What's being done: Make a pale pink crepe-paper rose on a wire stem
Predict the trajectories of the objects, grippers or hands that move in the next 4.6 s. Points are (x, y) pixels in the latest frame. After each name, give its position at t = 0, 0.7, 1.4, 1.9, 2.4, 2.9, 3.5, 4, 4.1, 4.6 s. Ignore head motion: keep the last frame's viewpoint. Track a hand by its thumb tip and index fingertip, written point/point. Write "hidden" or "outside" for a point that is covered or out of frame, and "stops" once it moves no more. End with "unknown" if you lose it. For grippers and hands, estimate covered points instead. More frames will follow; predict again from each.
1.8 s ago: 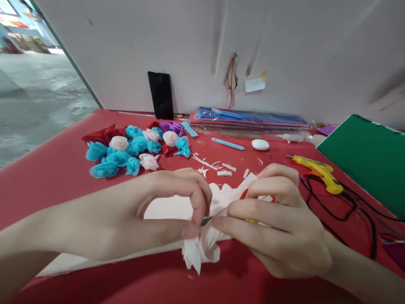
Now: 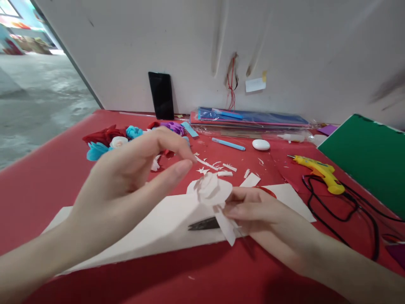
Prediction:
pale pink crepe-paper rose on a wire stem: (213, 193) (219, 197) (221, 207) (225, 211) (217, 226) (232, 210) (223, 207) (218, 210) (217, 210) (208, 223)
right hand: (219, 221)/(220, 209) (206, 248)/(211, 225) (205, 252)/(195, 234) (214, 252)/(201, 237) (208, 266)/(204, 254) (210, 237)/(217, 231) (219, 221)/(225, 231) (228, 226)/(223, 237) (232, 227)/(225, 238) (231, 229)/(224, 238)

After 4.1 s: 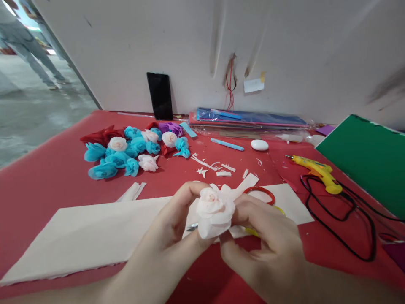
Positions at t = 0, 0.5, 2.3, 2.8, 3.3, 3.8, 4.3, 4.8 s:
pale pink crepe-paper rose on a wire stem: (215, 211) (206, 224) (184, 234) (194, 227) (221, 182) (226, 188) (247, 203) (259, 202)
left hand: (224, 215)/(217, 211) (222, 227)/(218, 202) (201, 222)/(219, 222) (197, 196)/(210, 195) (196, 167)/(206, 173) (201, 176)/(206, 174) (216, 209)/(226, 195) (217, 222)/(229, 203)
right hand: (229, 228)/(222, 239) (228, 230)/(222, 239) (224, 250)/(204, 231) (229, 217)/(207, 227) (225, 200)/(211, 189) (236, 193)/(223, 195) (234, 201)/(232, 199) (235, 202)/(232, 189)

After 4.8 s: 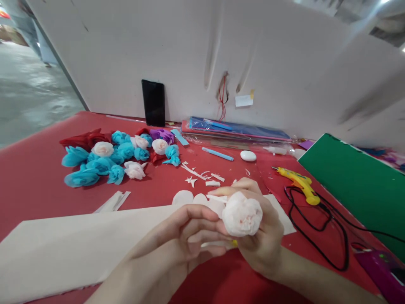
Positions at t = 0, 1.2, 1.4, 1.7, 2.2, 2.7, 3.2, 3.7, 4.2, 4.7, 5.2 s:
pale pink crepe-paper rose on a wire stem: (242, 215) (217, 202) (206, 213) (208, 221) (205, 227) (206, 227) (208, 227) (202, 218) (201, 219) (201, 218) (196, 225)
right hand: (220, 214)/(217, 202) (196, 225)/(206, 219) (183, 270)/(198, 236) (192, 266)/(186, 237) (183, 279)/(188, 247) (186, 262)/(189, 244) (191, 260)/(189, 243) (194, 251)/(193, 248) (202, 247)/(197, 249) (208, 243)/(195, 244) (217, 242)/(204, 240)

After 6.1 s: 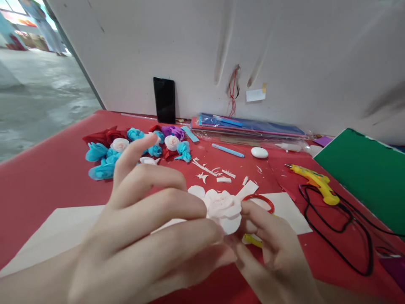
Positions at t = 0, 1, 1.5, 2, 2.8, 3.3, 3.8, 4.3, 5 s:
pale pink crepe-paper rose on a wire stem: (223, 214) (229, 217) (245, 237) (245, 228) (237, 240) (234, 239) (232, 237) (216, 224) (224, 186)
left hand: (223, 228)/(213, 237) (231, 236)/(215, 239) (198, 225)/(206, 241) (227, 217)/(216, 258) (234, 243)/(218, 225) (239, 243)/(221, 232) (233, 245)/(215, 233) (218, 213)/(222, 209) (224, 198)/(228, 226)
right hand: (228, 234)/(217, 227) (224, 237)/(221, 220) (228, 224)/(220, 227) (232, 215)/(222, 208) (233, 222)/(221, 221) (232, 219)/(223, 220) (229, 219)/(221, 219) (240, 209)/(226, 221) (219, 210)/(222, 219)

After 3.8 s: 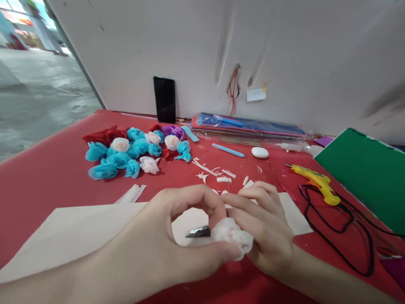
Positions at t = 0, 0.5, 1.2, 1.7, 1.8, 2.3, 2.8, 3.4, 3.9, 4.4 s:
pale pink crepe-paper rose on a wire stem: (232, 238) (217, 225) (225, 186) (225, 195) (225, 195) (218, 192) (217, 191) (221, 215) (221, 216) (213, 187)
left hand: (234, 246)/(215, 234) (218, 213)/(222, 210) (224, 199)/(228, 227) (228, 209)/(229, 250) (229, 210)/(229, 254) (225, 204)/(216, 236) (226, 203)/(223, 233) (239, 233)/(241, 244) (241, 234)/(231, 259) (225, 197)/(222, 230)
right hand: (229, 220)/(221, 220) (240, 209)/(227, 221) (219, 211)/(222, 219) (221, 205)/(231, 244) (219, 206)/(229, 241) (217, 217)/(204, 249) (218, 211)/(208, 236) (231, 235)/(251, 298) (227, 249)/(223, 292) (216, 212)/(213, 235)

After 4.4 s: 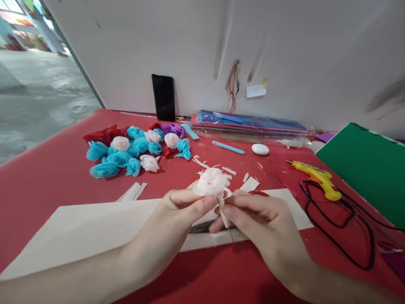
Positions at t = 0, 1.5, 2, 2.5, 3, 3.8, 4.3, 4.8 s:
pale pink crepe-paper rose on a wire stem: (212, 183) (213, 183) (226, 198) (218, 185) (218, 189) (220, 189) (221, 195) (233, 217)
left hand: (224, 193)/(222, 225) (224, 199)/(219, 241) (237, 223)/(228, 264) (225, 198)/(224, 212) (227, 204)/(229, 232) (230, 212)/(225, 252) (232, 219)/(229, 247) (235, 235)/(235, 233)
right hand: (215, 207)/(212, 230) (217, 211)/(216, 237) (229, 240)/(224, 267) (217, 213)/(219, 234) (212, 219)/(220, 234) (223, 229)/(221, 247) (228, 226)/(232, 239) (212, 228)/(210, 236)

